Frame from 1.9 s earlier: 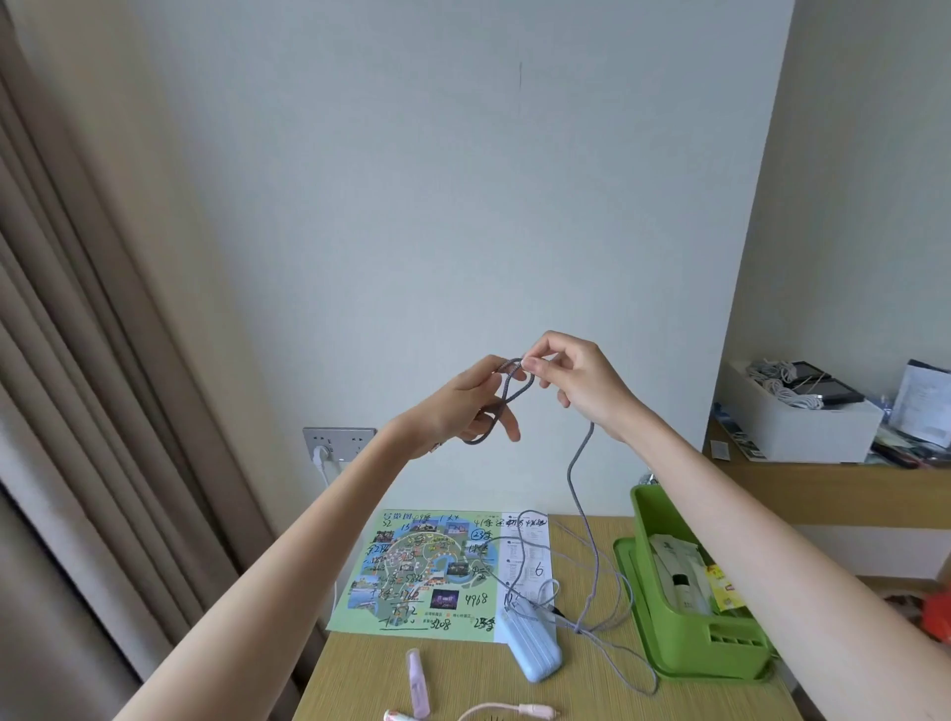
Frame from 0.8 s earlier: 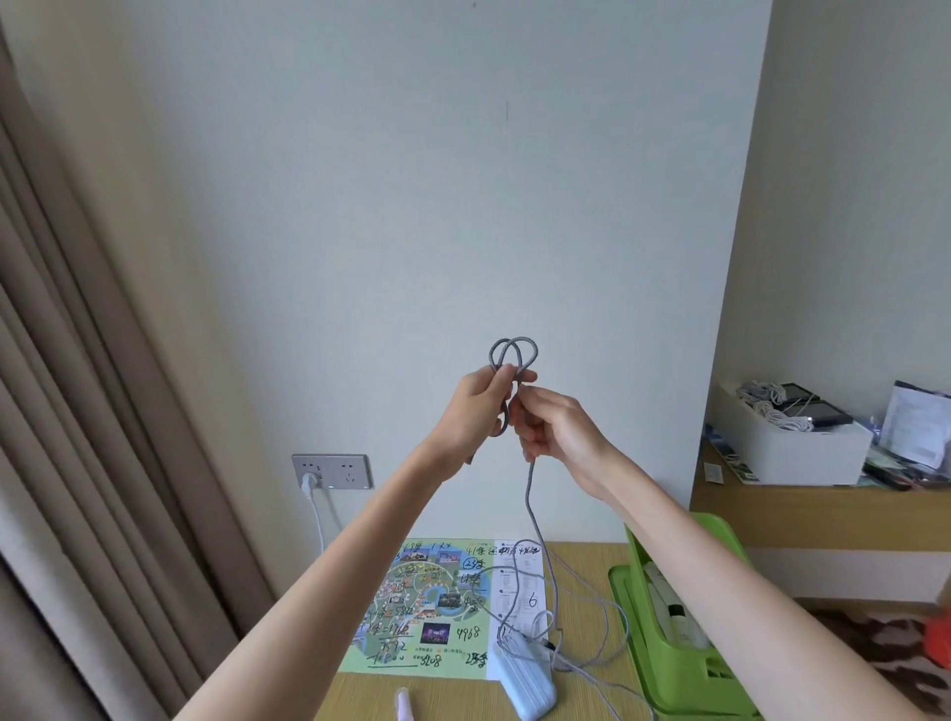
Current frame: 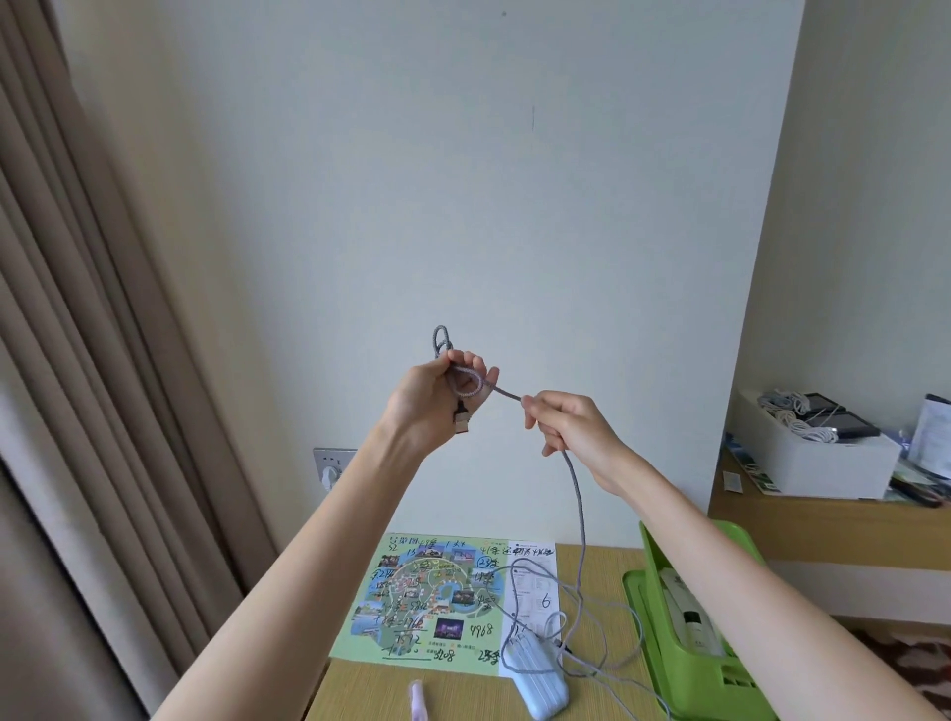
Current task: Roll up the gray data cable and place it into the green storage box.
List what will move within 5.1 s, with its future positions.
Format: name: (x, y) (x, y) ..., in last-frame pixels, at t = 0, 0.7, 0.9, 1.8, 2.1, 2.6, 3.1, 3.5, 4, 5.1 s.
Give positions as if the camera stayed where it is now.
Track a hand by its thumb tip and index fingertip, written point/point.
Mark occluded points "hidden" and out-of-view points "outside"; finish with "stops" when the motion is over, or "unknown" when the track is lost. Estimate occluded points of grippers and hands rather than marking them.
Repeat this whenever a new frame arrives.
gray data cable: (464, 375) (499, 409) (516, 419) (528, 425) (530, 433) (507, 395) (522, 400) (508, 404) (467, 402) (526, 427)
left hand: (455, 357)/(460, 358) (492, 402)/(487, 424) (513, 409)/(515, 438) (529, 430)/(527, 451) (541, 423)/(532, 461) (504, 387)/(516, 416) (518, 390)/(542, 417) (506, 389)/(523, 414) (461, 379)/(476, 400) (530, 415)/(527, 442)
right hand: (524, 398)/(531, 428) (530, 388)/(531, 403) (529, 381)/(530, 391) (537, 404)/(545, 424) (534, 405)/(542, 423) (560, 400)/(550, 431) (524, 420)/(538, 455) (516, 421)/(530, 459) (526, 447)/(546, 469) (546, 392)/(545, 421)

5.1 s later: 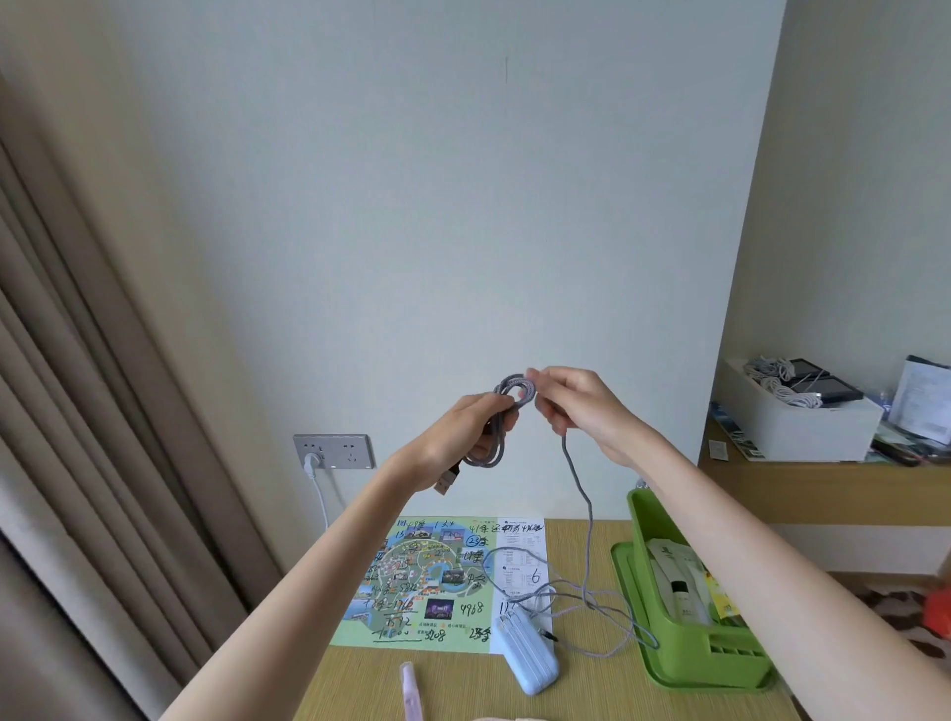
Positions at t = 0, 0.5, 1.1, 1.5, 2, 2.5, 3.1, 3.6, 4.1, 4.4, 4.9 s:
gray data cable: (505, 409) (483, 377) (484, 388) (445, 372) (486, 392) (519, 420) (499, 377) (512, 372) (448, 370) (440, 369) (515, 411)
left hand: (509, 396)/(506, 424) (471, 368)/(509, 375) (481, 372)/(501, 385) (439, 349)/(453, 360) (484, 382)/(493, 409) (533, 405)/(533, 440) (489, 370)/(518, 386) (506, 368)/(528, 384) (438, 348)/(453, 352) (432, 354)/(452, 370) (519, 387)/(533, 412)
right hand: (525, 371)/(525, 401) (518, 392)/(513, 427) (502, 404)/(507, 448) (518, 424)/(534, 440) (527, 383)/(528, 393) (524, 383)/(531, 386) (538, 386)/(532, 415) (513, 385)/(526, 427) (518, 415)/(532, 437) (538, 411)/(563, 431) (535, 374)/(537, 391)

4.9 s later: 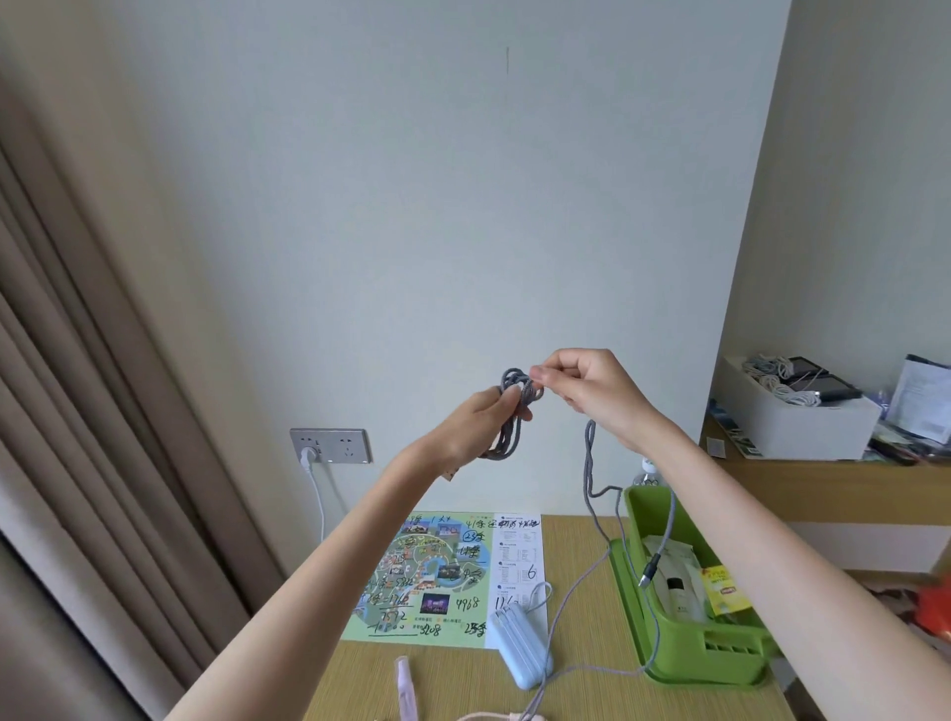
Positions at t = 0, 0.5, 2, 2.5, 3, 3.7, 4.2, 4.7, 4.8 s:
gray data cable: (513, 407) (517, 395) (469, 314) (473, 340) (544, 398) (510, 352) (528, 353) (491, 343) (476, 341)
left hand: (516, 383)/(531, 408) (525, 378)/(536, 406) (459, 286)/(474, 295) (478, 324)/(483, 343) (570, 389)/(564, 414) (502, 340)/(534, 353) (529, 343)/(554, 363) (487, 319)/(500, 328) (472, 320)/(484, 327)
right hand: (533, 370)/(535, 387) (554, 351)/(555, 389) (533, 378)/(551, 416) (561, 361)/(568, 380) (549, 345)/(557, 356) (558, 357)/(550, 396) (541, 355)/(552, 405) (534, 391)/(556, 438) (539, 397)/(569, 439)

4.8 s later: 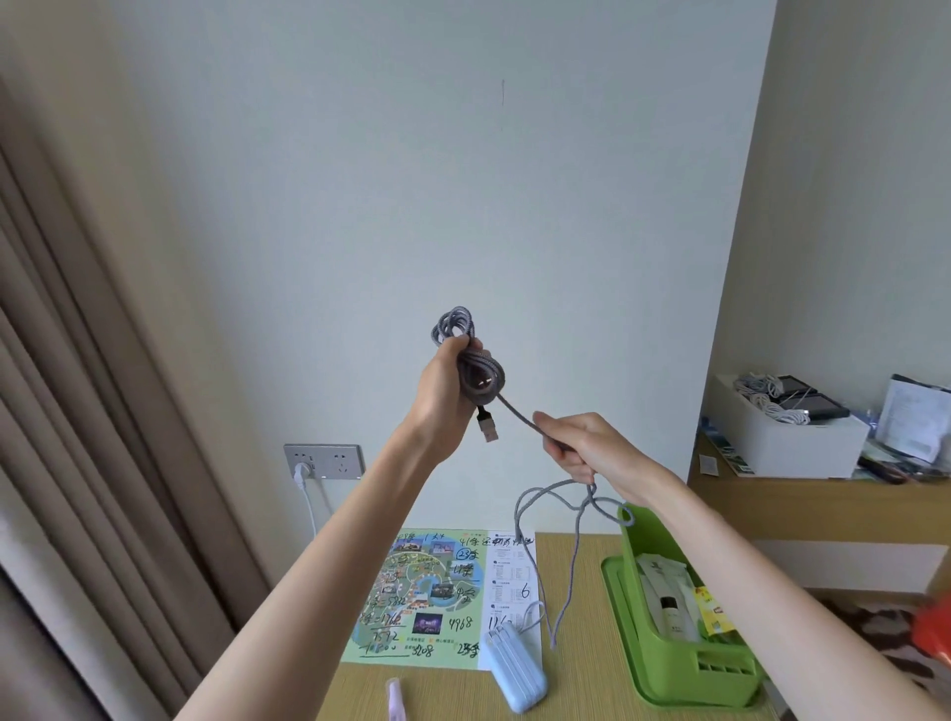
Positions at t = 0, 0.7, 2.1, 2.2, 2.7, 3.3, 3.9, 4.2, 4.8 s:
gray data cable: (471, 360) (518, 422) (518, 378) (527, 379) (515, 381) (452, 374) (545, 347) (518, 345) (550, 422)
left hand: (467, 339)/(479, 346) (528, 405)/(534, 430) (520, 364)/(550, 368) (532, 364)/(560, 365) (520, 356)/(543, 374) (452, 348)/(472, 357) (550, 314)/(576, 331) (531, 313)/(543, 338) (585, 423)/(559, 444)
right hand: (532, 415)/(561, 456) (542, 407)/(545, 414) (557, 388)/(562, 412) (551, 389)/(565, 413) (550, 376)/(551, 405) (664, 350)/(662, 376) (595, 439)/(638, 405) (618, 404)/(617, 433) (581, 368)/(580, 388)

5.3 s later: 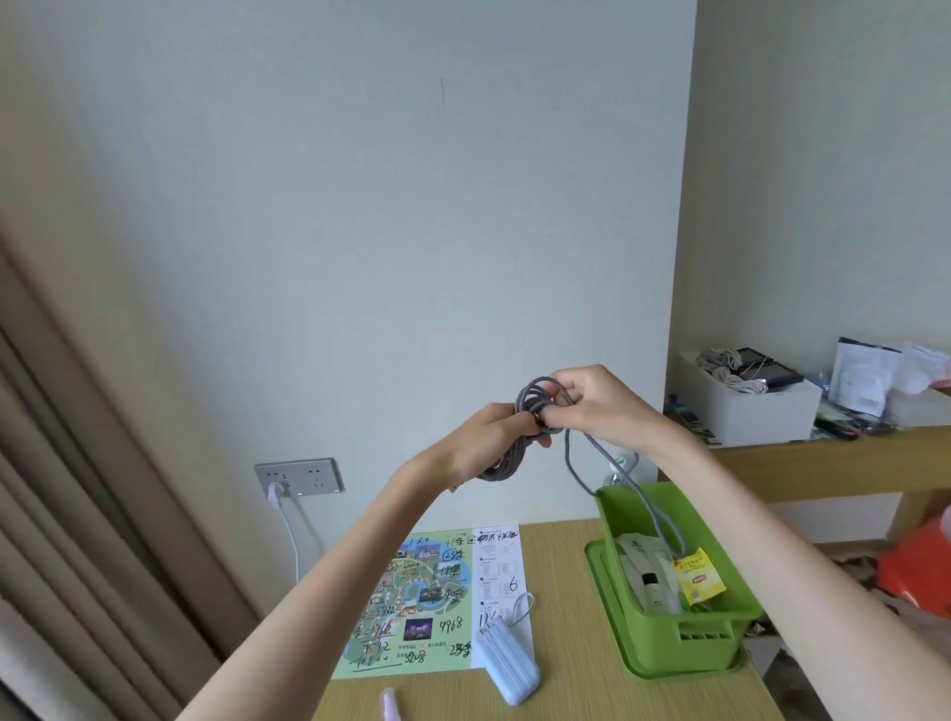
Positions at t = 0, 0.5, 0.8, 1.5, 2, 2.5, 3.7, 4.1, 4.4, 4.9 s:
gray data cable: (525, 419) (520, 437) (522, 446) (494, 388) (480, 369) (442, 366) (511, 420) (492, 385) (513, 373) (549, 364)
left hand: (542, 420)/(547, 446) (545, 425)/(546, 449) (539, 438)/(535, 464) (501, 368)/(528, 379) (482, 345)/(498, 353) (437, 337)/(458, 354) (524, 406)/(536, 439) (494, 367)/(522, 385) (512, 353)/(543, 357) (551, 344)/(581, 362)
right hand: (541, 418)/(539, 418) (545, 415)/(562, 429) (539, 413)/(549, 425) (538, 407)/(522, 419) (541, 417)/(534, 433) (557, 410)/(558, 422) (549, 386)/(551, 405) (550, 388)/(551, 419) (577, 368)/(576, 399) (568, 376)/(576, 409)

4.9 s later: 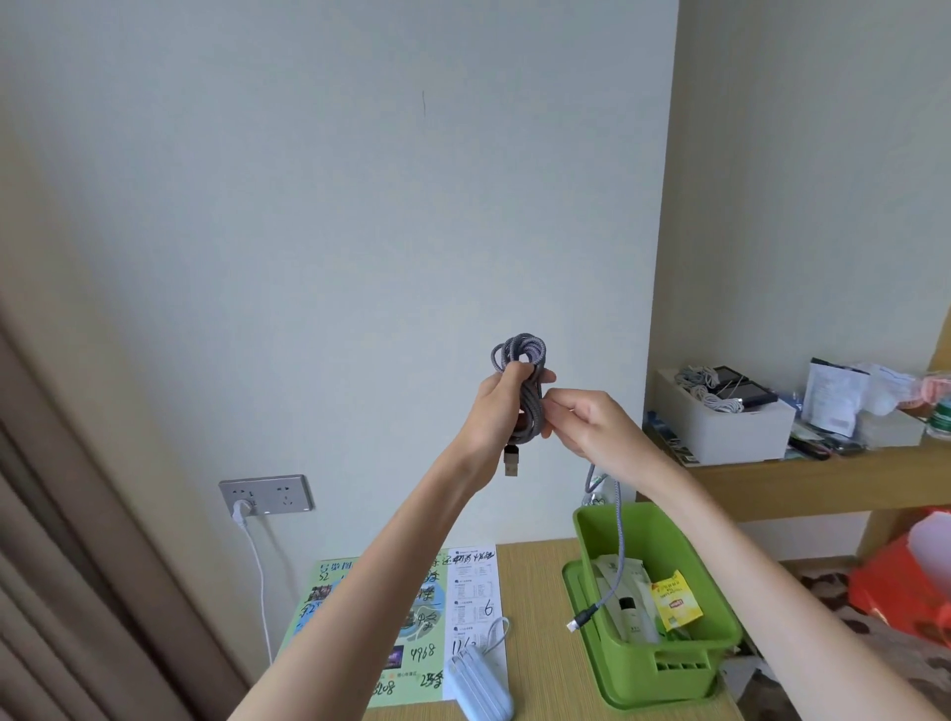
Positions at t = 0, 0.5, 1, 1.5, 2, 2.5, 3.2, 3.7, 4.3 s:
gray data cable: (525, 387) (469, 373) (470, 395) (516, 469) (491, 447) (474, 410) (473, 416) (464, 388) (439, 387)
left hand: (527, 366)/(558, 384) (464, 347)/(482, 354) (480, 381)/(483, 398) (533, 469)/(524, 495) (506, 437)/(512, 468) (483, 396)/(490, 431) (484, 404)/(490, 441) (462, 362)/(488, 384) (432, 358)/(450, 368)
right hand: (544, 399)/(552, 434) (528, 418)/(543, 450) (545, 425)/(552, 432) (526, 439)/(532, 438) (561, 425)/(540, 426) (531, 458)/(530, 417) (534, 403)/(527, 417) (512, 416)/(511, 453) (518, 459)/(517, 469)

